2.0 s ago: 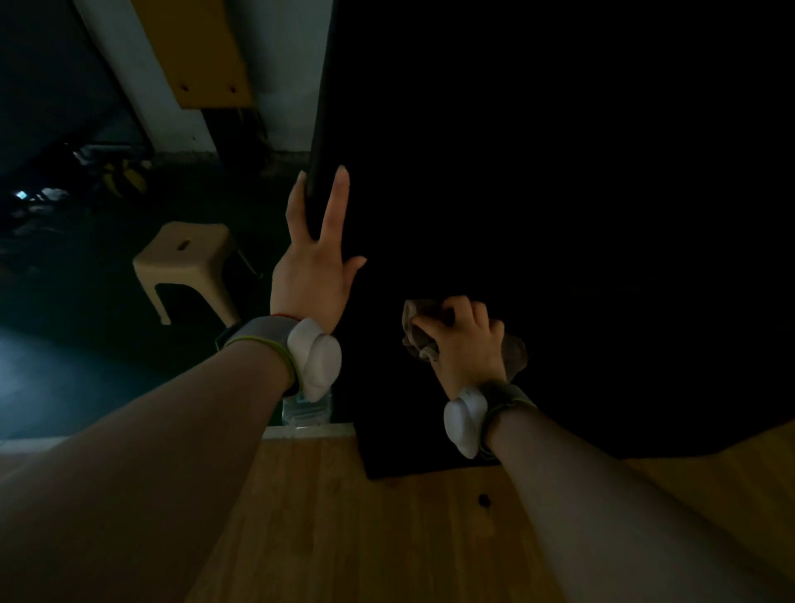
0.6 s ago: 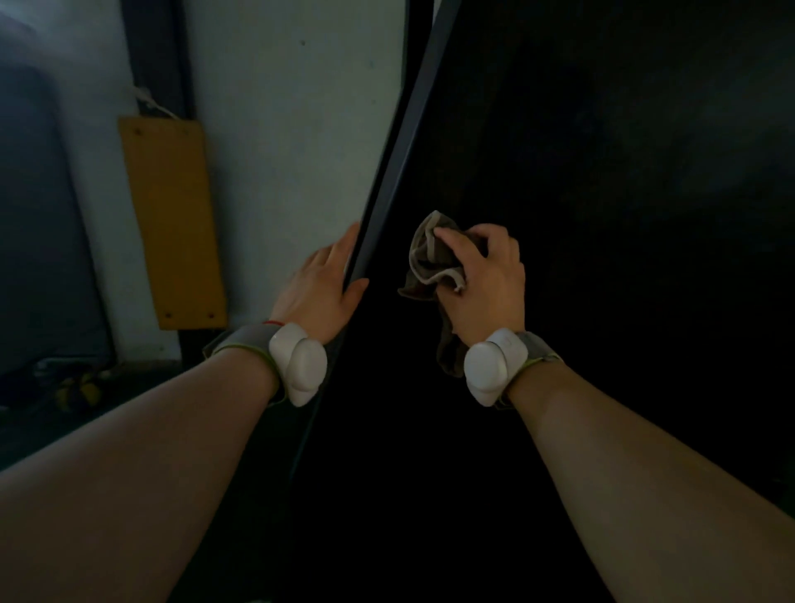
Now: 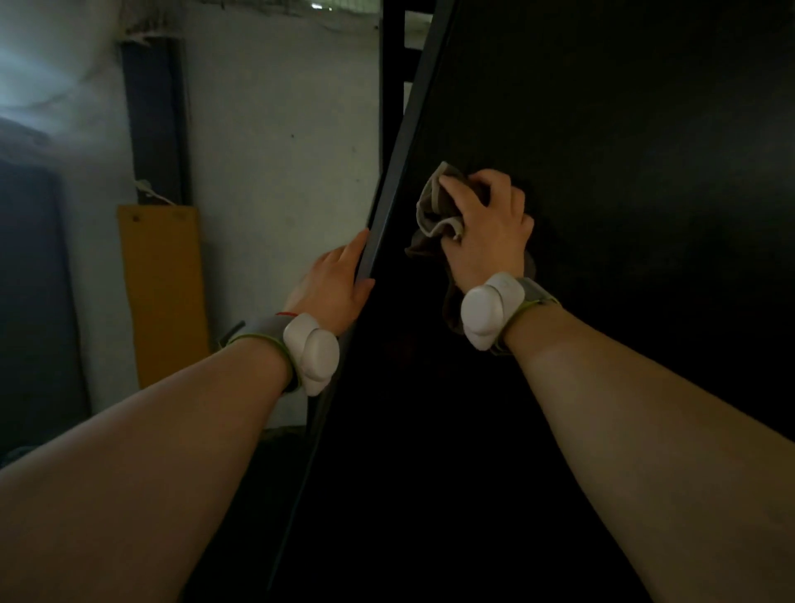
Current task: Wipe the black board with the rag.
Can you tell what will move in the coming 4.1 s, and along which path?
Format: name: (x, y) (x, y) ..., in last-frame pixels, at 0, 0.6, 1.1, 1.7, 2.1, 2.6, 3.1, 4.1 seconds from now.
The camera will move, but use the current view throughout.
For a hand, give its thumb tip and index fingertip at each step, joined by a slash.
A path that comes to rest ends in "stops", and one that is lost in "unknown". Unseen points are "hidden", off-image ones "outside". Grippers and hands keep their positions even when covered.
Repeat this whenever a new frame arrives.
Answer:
brown rag with pale trim: (442, 211) (434, 201) (415, 263) (434, 213) (412, 278) (401, 349) (420, 266) (372, 395)
left hand: (374, 277)/(365, 224) (376, 279)/(377, 229) (373, 281)/(376, 228) (368, 321)/(364, 261) (367, 321)/(366, 262) (344, 384)/(341, 327) (343, 389)/(335, 334) (331, 444)/(325, 384)
right hand: (444, 229)/(442, 179) (433, 222)/(436, 173) (416, 272)/(406, 249) (436, 229)/(434, 197) (410, 292)/(407, 261) (397, 359)/(389, 333) (417, 290)/(423, 250) (366, 419)/(371, 376)

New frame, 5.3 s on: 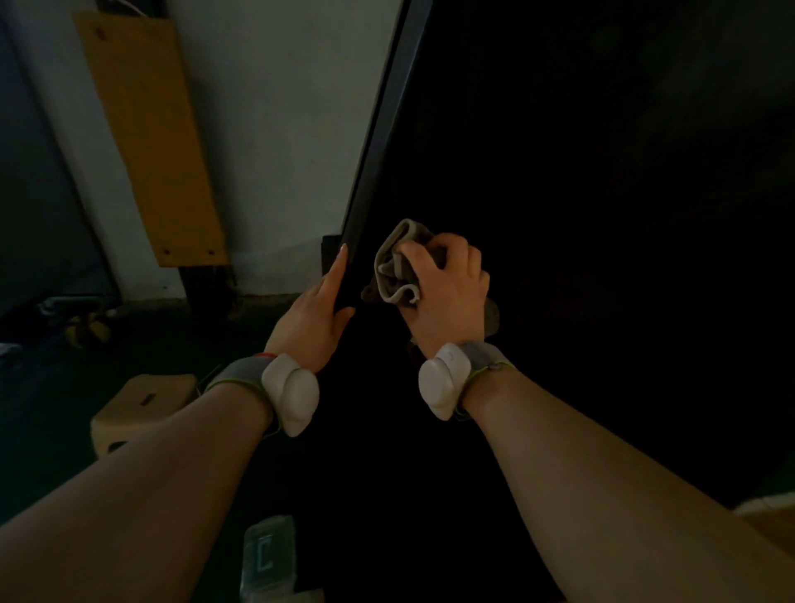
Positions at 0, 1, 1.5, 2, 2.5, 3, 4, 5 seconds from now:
brown rag with pale trim: (402, 265) (400, 281) (382, 367) (398, 291) (374, 351) (379, 373) (358, 430) (350, 441)
left hand: (353, 306)/(342, 240) (336, 346)/(326, 286) (331, 368)/(319, 308) (319, 386)/(308, 337) (319, 387)/(307, 340) (318, 409)/(304, 356) (311, 415)/(297, 368) (306, 426)/(295, 384)
right hand: (394, 291)/(401, 245) (391, 304)/(399, 263) (380, 377)/(376, 342) (387, 311)/(397, 273) (368, 371)/(375, 336) (377, 390)/(380, 358) (355, 445)/(356, 414) (353, 460)/(349, 429)

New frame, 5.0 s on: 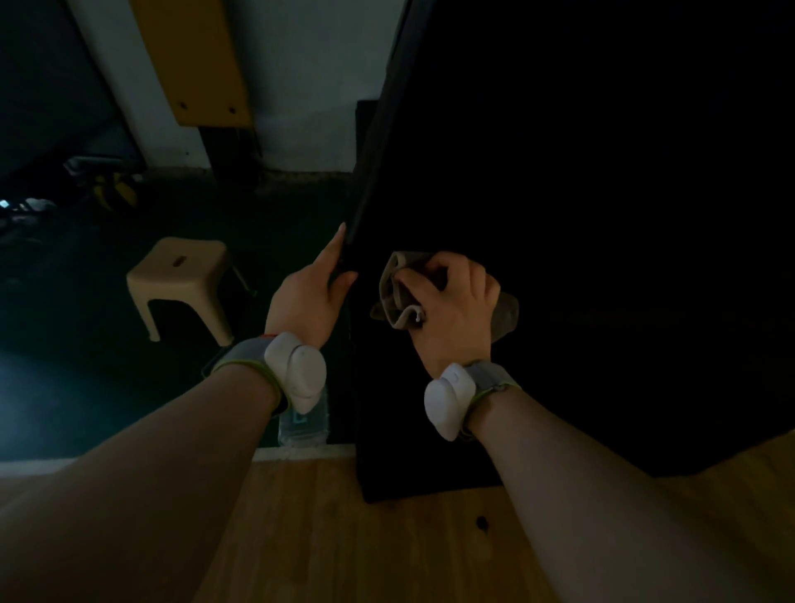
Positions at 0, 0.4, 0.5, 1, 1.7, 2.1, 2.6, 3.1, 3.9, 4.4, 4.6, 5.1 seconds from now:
brown rag with pale trim: (405, 293) (398, 323) (397, 333) (402, 337) outside outside hidden hidden hidden hidden hidden outside
left hand: (350, 270)/(338, 215) (350, 270)/(335, 215) (349, 270)/(336, 216) (347, 254)/(340, 220) outside outside outside unknown
right hand: (407, 316)/(405, 278) (405, 344)/(394, 315) (403, 348)/(394, 327) (405, 317)/(386, 294) outside unknown

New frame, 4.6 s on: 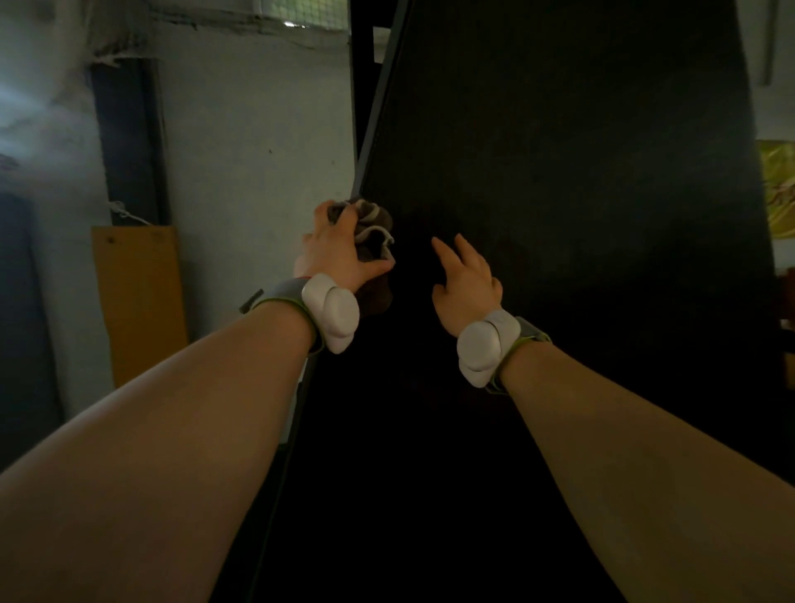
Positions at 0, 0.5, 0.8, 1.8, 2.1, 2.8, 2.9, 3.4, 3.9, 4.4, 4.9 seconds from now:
brown rag with pale trim: (371, 249) (355, 305) (341, 356) (335, 334) (331, 356) (304, 441) (306, 395) (317, 408) (300, 481) (311, 408) (279, 550)
left hand: (390, 259)/(358, 207) (364, 303)/(341, 259) (351, 353)/(327, 307) (340, 323)/(315, 280) (338, 350)/(309, 309) (310, 420)/(294, 378) (310, 373)/(285, 339) (321, 401)/(295, 364) (306, 475)/(269, 425) (314, 401)/(270, 354) (282, 539)/(246, 480)
right hand: (439, 283)/(433, 234) (431, 312)/(433, 258) (423, 325)/(425, 272) (407, 329)/(418, 274) (409, 346)/(421, 290) (392, 381)/(403, 324) (393, 379)/(403, 321) (387, 405)/(394, 346) (388, 424)/(395, 366) (381, 421)/(390, 361) (364, 437)/(377, 378)

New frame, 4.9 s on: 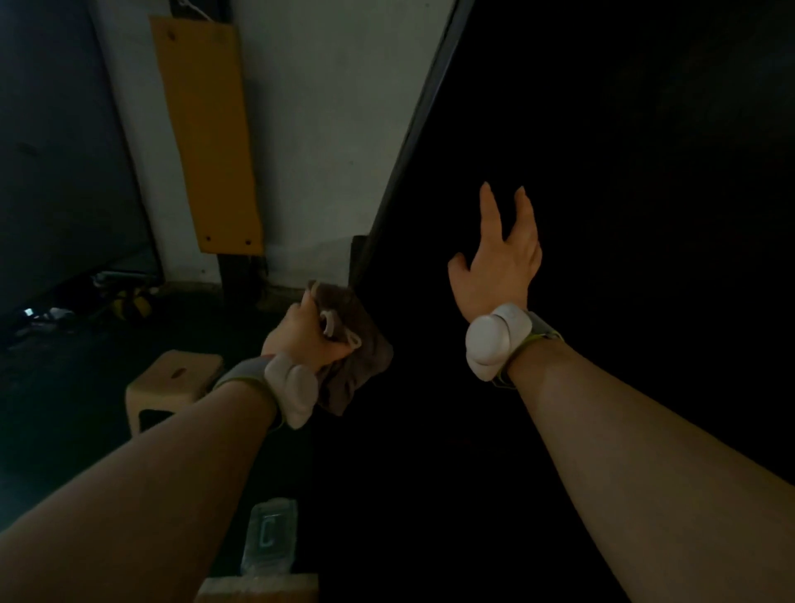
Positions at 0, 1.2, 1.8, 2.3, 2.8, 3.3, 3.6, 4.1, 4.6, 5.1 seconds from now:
brown rag with pale trim: (349, 344) (356, 340) (355, 318) (354, 335) (323, 414) (344, 358) (340, 373) (321, 437) (329, 399) (309, 450)
left hand: (353, 334)/(320, 278) (365, 345)/(324, 293) (356, 317)/(325, 265) (360, 341)/(325, 292) (323, 412)/(297, 365) (355, 360)/(317, 315) (348, 377)/(309, 333) (324, 432)/(289, 390) (339, 398)/(302, 359) (311, 445)/(285, 407)
right hand: (456, 251)/(487, 183) (440, 335)/(468, 278) (439, 334)/(467, 274) (439, 346)/(468, 291) (423, 368)/(448, 314) (423, 357)/(453, 303) (419, 372)/(445, 320) (412, 392)/(433, 341) (417, 378)/(443, 327) (411, 398)/(435, 347)

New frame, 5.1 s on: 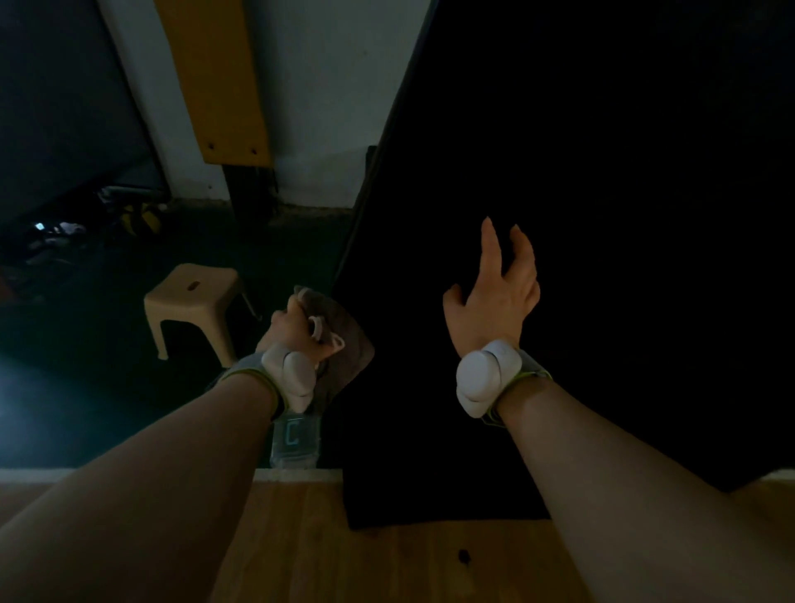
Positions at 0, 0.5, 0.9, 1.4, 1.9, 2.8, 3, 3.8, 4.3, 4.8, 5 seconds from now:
brown rag with pale trim: (333, 346) (332, 184) (383, 10) outside outside outside outside outside outside (373, 64) outside
left hand: (335, 339)/(304, 301) (321, 153)/(305, 125) outside outside outside outside outside outside outside (378, 22)/(373, 22) outside
right hand: (452, 284)/(486, 221) (468, 188)/(514, 96) (550, 32)/outside outside outside outside outside outside outside outside outside

